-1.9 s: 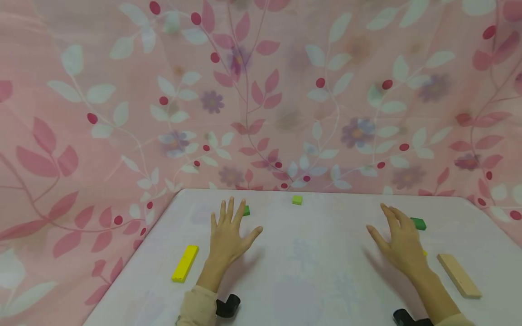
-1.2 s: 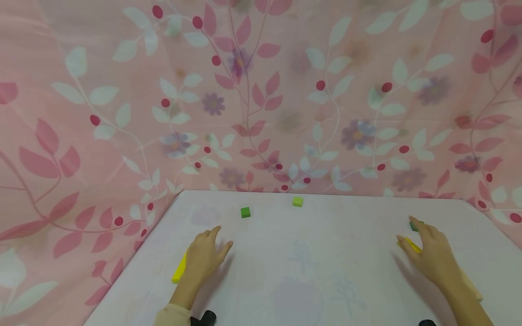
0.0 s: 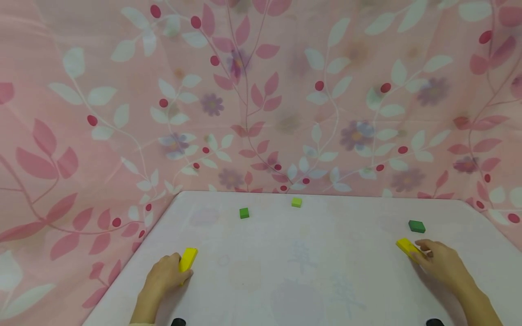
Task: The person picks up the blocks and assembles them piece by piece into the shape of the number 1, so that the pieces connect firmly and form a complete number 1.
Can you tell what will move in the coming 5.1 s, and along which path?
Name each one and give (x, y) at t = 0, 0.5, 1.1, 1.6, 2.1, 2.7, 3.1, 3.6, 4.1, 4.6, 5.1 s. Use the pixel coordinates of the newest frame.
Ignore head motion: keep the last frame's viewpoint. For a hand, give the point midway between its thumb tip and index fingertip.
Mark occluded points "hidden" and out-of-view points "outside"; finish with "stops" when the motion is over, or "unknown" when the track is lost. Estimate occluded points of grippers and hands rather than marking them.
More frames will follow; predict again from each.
long yellow block: (186, 264) (186, 265) (189, 265) (197, 266) (201, 266) (202, 265) (204, 265) (211, 263) (219, 262) (224, 259) (228, 258)
left hand: (182, 270) (183, 275) (182, 279) (186, 280) (189, 275) (190, 275) (191, 275) (197, 272) (205, 270) (210, 266) (214, 264)
right hand: (414, 250) (413, 253) (413, 255) (413, 256) (413, 257) (405, 257) (401, 253) stops

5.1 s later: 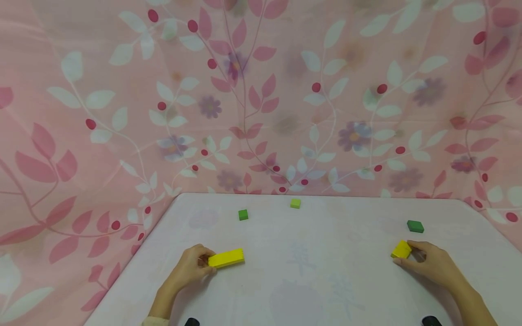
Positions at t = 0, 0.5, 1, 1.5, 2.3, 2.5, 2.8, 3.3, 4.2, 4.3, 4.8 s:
long yellow block: (226, 259) (229, 258) (231, 259) (236, 257) (248, 256) (251, 256) (255, 257) (262, 257) (275, 260) (276, 260) (284, 261)
left hand: (213, 266) (216, 265) (218, 265) (223, 264) (236, 262) (239, 262) (244, 261) (250, 261) (262, 264) (264, 265) (272, 267)

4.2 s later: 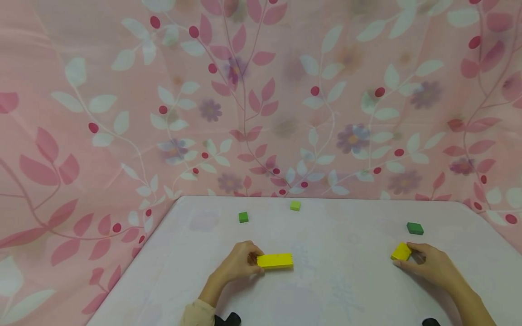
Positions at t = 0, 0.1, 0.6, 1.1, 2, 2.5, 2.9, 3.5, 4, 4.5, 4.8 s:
long yellow block: (275, 262) (277, 262) (284, 263) (292, 265) (300, 269) (304, 270) (307, 273) (308, 275) stops
left hand: (262, 266) (264, 267) (272, 269) (279, 269) (288, 273) (291, 274) (293, 275) (294, 277) stops

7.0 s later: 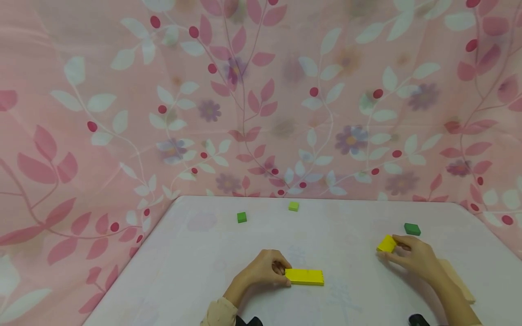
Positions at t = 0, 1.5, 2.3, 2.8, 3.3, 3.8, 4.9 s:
short yellow block: (387, 244) (372, 240) (367, 239) (364, 238) (360, 238) (356, 238) (348, 237)
right hand: (389, 247) (373, 243) (368, 242) (364, 241) (360, 241) (357, 241) (349, 240)

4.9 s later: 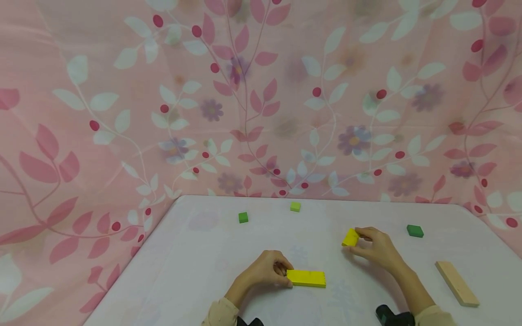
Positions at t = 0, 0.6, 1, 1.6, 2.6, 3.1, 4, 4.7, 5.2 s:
short yellow block: (351, 238) (345, 239) (340, 239) (336, 240) (329, 241) (326, 242) (320, 243) (314, 246) (311, 248)
right hand: (351, 241) (344, 241) (340, 242) (336, 242) (329, 243) (326, 244) (318, 246) (312, 248) (308, 249)

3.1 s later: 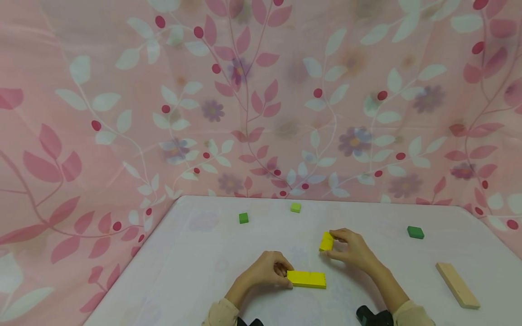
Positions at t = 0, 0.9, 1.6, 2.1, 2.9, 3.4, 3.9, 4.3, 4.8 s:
short yellow block: (326, 243) (320, 244) (314, 247) (311, 249) (309, 251) (307, 255) (306, 256) stops
right hand: (326, 245) (319, 247) (312, 249) (309, 250) (305, 254) (304, 257) stops

